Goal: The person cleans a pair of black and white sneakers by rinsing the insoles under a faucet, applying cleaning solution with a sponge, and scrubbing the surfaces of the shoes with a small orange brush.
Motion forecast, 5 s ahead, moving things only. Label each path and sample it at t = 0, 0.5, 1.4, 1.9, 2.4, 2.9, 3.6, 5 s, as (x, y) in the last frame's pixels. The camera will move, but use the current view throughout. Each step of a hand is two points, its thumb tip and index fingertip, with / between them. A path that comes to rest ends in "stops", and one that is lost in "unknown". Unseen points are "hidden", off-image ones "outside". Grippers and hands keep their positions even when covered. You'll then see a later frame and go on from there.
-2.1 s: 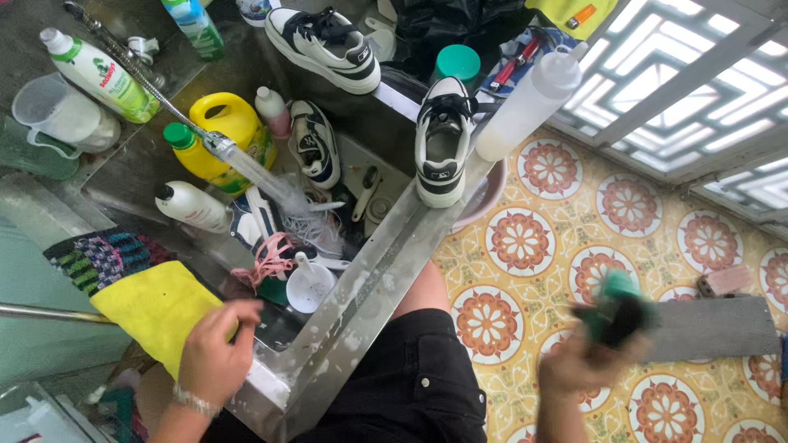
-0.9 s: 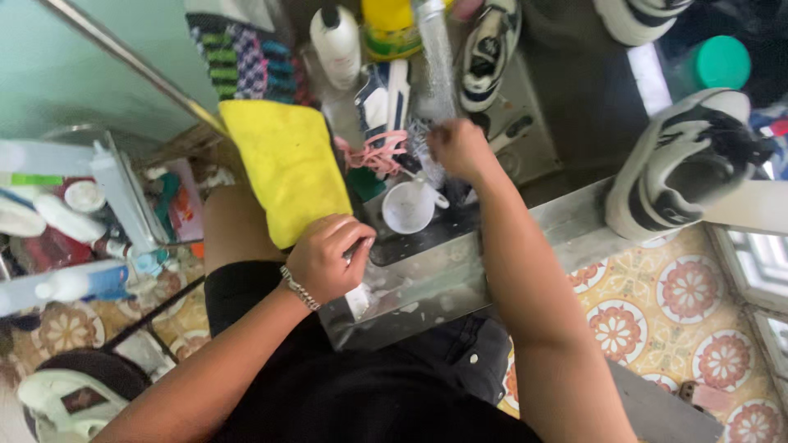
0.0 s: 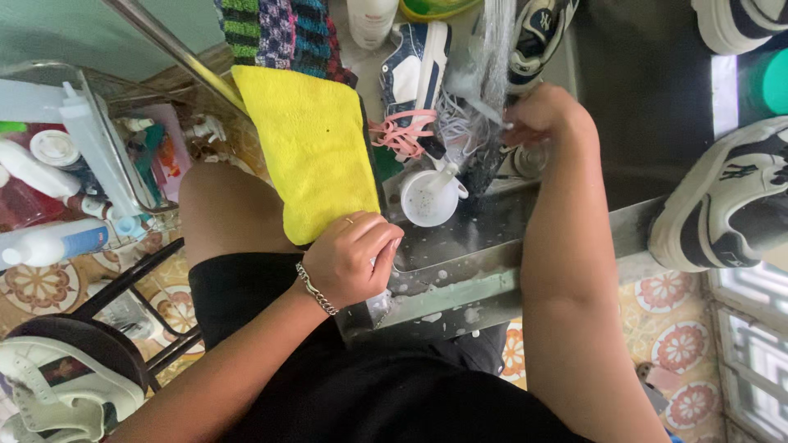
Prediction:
black insole with white lettering: (480, 170) (472, 174) (417, 220) (342, 280) (336, 290) (381, 278) (396, 276) (397, 285)
black insole: hidden hidden (455, 130) (505, 169) stops
white scrub brush: (449, 180) (449, 180) (443, 184) (439, 187) (423, 203) (420, 295) (417, 292) (435, 284)
left hand: (396, 237)/(395, 240) (399, 227)/(398, 228) (421, 200)/(419, 183) (346, 316)/(349, 262) (352, 329)/(351, 260) (398, 309)/(395, 238) (410, 297)/(405, 222) (403, 303)/(406, 229)
right hand: (505, 117)/(507, 129) (468, 161)/(477, 156) (461, 179)/(445, 145) (433, 193)/(442, 175) (438, 202)/(447, 197) (446, 330)/(441, 295) (429, 318)/(435, 297) (450, 305)/(449, 286)

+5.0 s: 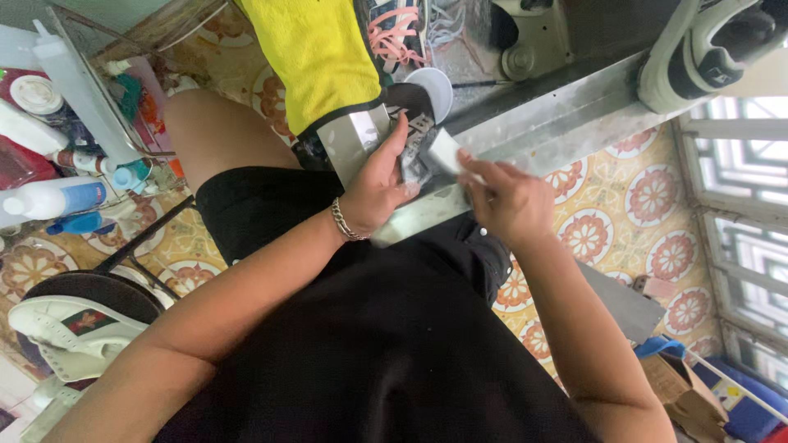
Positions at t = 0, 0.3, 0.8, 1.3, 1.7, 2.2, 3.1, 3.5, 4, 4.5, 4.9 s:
black insole with white lettering: (412, 133) (412, 135) (416, 142) (416, 145) (414, 141) (414, 162) (422, 145) (417, 168) (418, 155) (422, 146) (449, 154)
white scrub brush: (446, 153) (443, 150) (448, 157) (442, 161) (416, 179) (429, 156) (405, 183) (443, 150) (442, 161) (420, 181) (490, 142)
left hand: (415, 191)/(409, 116) (417, 190)/(408, 116) (418, 193)/(410, 118) (411, 191)/(410, 119) (409, 192)/(408, 118) (412, 200)/(413, 125) (409, 205)/(414, 125) (408, 210)/(411, 126) (415, 204)/(415, 129) (407, 204)/(415, 129) (411, 196)/(455, 133)
right hand: (462, 175)/(459, 154) (464, 176)/(458, 153) (462, 180)/(459, 159) (458, 181)/(456, 160) (446, 207)/(437, 187) (458, 188)/(446, 182) (438, 212)/(429, 191) (461, 175)/(458, 154) (468, 181)/(459, 163) (443, 203)/(439, 180) (502, 175)/(512, 148)

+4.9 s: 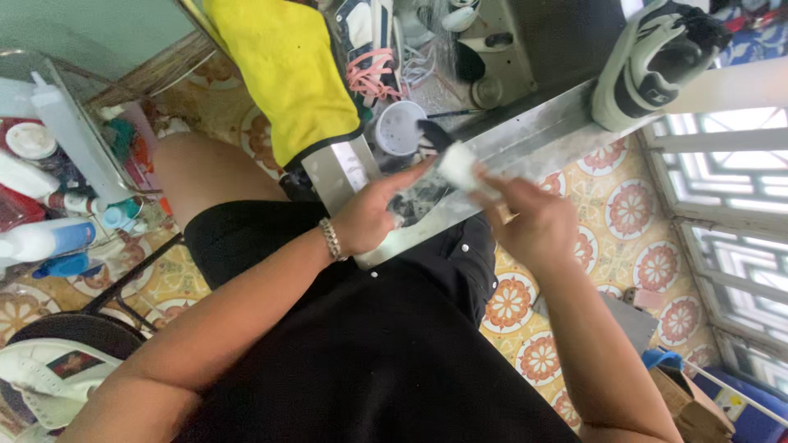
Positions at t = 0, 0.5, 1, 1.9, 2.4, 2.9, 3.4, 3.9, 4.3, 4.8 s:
black insole with white lettering: (425, 178) (464, 151) (454, 156) (458, 157) (469, 146) (462, 150) (453, 154) (448, 158) (454, 153) (446, 158)
white scrub brush: (459, 166) (455, 150) (478, 139) (506, 126) (450, 156) (421, 177) (471, 139) (466, 148) (425, 180) (472, 162)
left hand: (393, 219)/(428, 160) (417, 197)/(436, 180) (406, 201)/(433, 191) (406, 203)/(430, 194) (403, 201)/(427, 194) (406, 199)/(431, 194) (406, 195)/(416, 193) (400, 197)/(399, 153) (398, 189)/(406, 143) (399, 196)/(409, 162)
right hand: (473, 195)/(479, 170) (475, 181)/(476, 157) (495, 159)/(490, 147) (517, 152)/(518, 142) (477, 196)/(466, 184) (451, 203)/(446, 183) (483, 168)/(487, 149) (482, 176)/(483, 156) (463, 219)/(457, 207) (486, 178)/(483, 163)

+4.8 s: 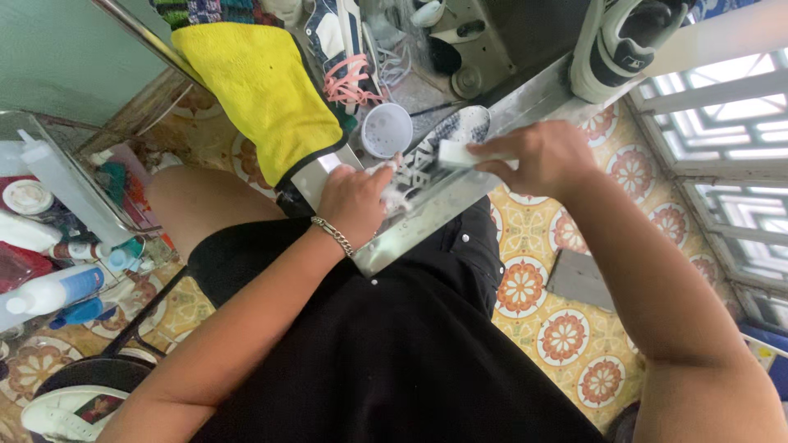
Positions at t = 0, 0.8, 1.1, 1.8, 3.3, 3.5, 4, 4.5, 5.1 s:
black insole with white lettering: (431, 154) (436, 148) (440, 148) (421, 38) (358, 161) (348, 182) (382, 198) (383, 199) (384, 192)
white scrub brush: (458, 154) (424, 166) (505, 72) (436, 95) stops
small orange and cream brush: (459, 32) (459, 32) (459, 32) hidden hidden hidden (386, 185) (377, 193) (380, 177)
left hand: (389, 198)/(394, 163) (389, 198)/(393, 166) (388, 190)/(396, 160) (426, 54)/(428, 26) (362, 202)/(345, 138) (356, 222)/(332, 156) (383, 224)/(370, 166) (392, 222)/(373, 166) (386, 226)/(371, 163)
right hand: (472, 170)/(467, 156) (469, 202)/(454, 181) (512, 101)/(520, 76) (457, 35)/(487, 30) (404, 145)/(404, 136) (391, 142)/(389, 137) (400, 200)/(393, 161) (403, 202)/(390, 166) (399, 194)/(387, 169)

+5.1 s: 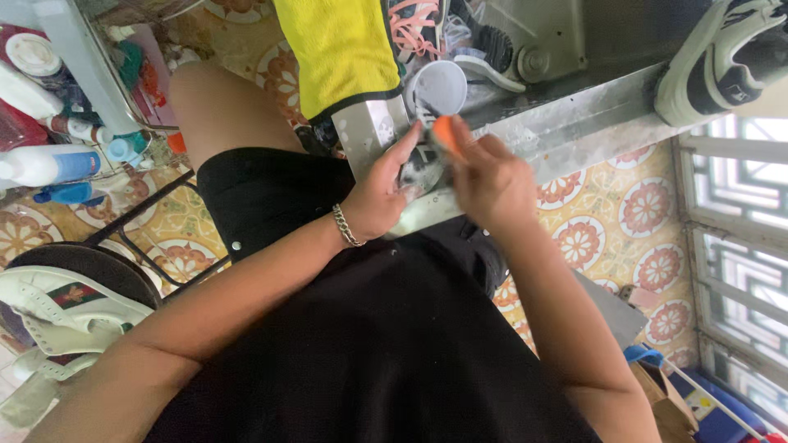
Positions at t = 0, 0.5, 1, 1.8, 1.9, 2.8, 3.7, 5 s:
black insole with white lettering: (424, 158) (420, 156) (424, 155) (428, 158) (429, 147) (434, 141) (426, 146) (424, 151)
small orange and cream brush: (447, 135) (447, 133) (446, 133) (454, 132) (431, 153) (439, 168) (437, 163) (459, 134)
left hand: (415, 193)/(419, 124) (411, 194)/(417, 119) (409, 198)/(423, 124) (417, 197)/(425, 124) (415, 193)/(425, 120) (410, 188)/(426, 120) (419, 185)/(424, 122) (414, 194)/(424, 144)
right hand: (443, 163)/(439, 133) (448, 158)/(439, 121) (452, 156)/(446, 128) (450, 160)/(450, 125) (444, 180)/(436, 144) (453, 177)/(444, 143) (449, 187)/(443, 151) (459, 170)/(445, 135)

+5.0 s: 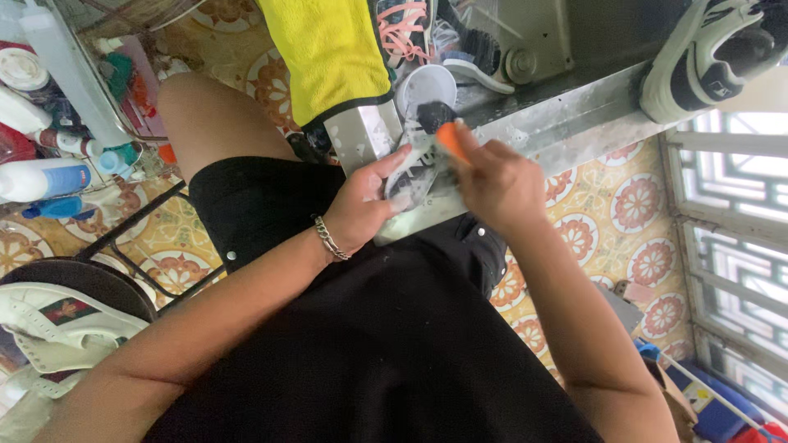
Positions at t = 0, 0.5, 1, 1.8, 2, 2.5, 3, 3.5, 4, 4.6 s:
black insole with white lettering: (417, 158) (431, 159) (489, 119) (476, 140) (476, 139) (491, 130) (498, 130) (491, 135) (491, 132) (481, 133)
small orange and cream brush: (452, 140) (481, 136) (467, 143) (490, 112) (518, 98) (474, 133) (476, 139) (557, 108) (491, 127) (490, 132)
left hand: (409, 201)/(418, 150) (399, 188)/(418, 140) (425, 178)/(455, 157) (423, 175)/(450, 168) (421, 177)/(448, 167) (420, 178)/(446, 169) (422, 176)/(451, 165) (416, 180)/(449, 166) (423, 174)/(430, 155) (420, 173)/(423, 131)
right hand: (453, 175)/(438, 142) (484, 156)/(484, 126) (488, 168)/(485, 129) (493, 145)/(490, 120) (516, 131)/(514, 104) (497, 148)/(493, 124) (494, 167)/(495, 127) (533, 140)/(542, 99) (498, 149)/(499, 111) (487, 162)/(490, 125)

